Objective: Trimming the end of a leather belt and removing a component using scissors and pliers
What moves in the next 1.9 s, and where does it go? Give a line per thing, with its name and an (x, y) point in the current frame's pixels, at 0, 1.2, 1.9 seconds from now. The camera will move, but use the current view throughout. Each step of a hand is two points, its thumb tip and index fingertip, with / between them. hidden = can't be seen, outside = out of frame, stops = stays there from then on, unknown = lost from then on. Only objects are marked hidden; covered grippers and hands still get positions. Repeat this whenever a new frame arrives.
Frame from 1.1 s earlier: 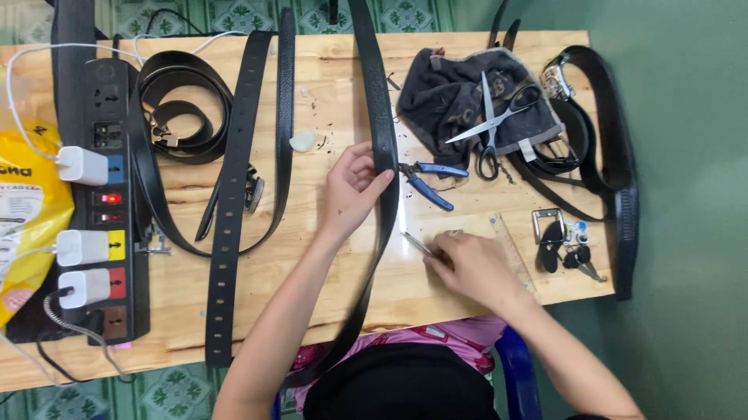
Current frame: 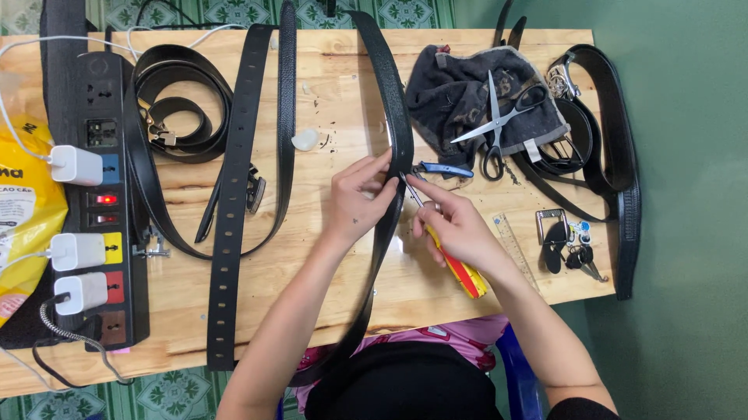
long black leather belt strap: (395, 190) (380, 195) (377, 195)
red and yellow screwdriver: (445, 243) (442, 225) (444, 215)
left hand: (399, 182)/(397, 147) (375, 179)/(385, 152) (375, 180)/(382, 153)
right hand: (424, 213)/(406, 177) (406, 192)/(391, 168) (400, 187)/(382, 169)

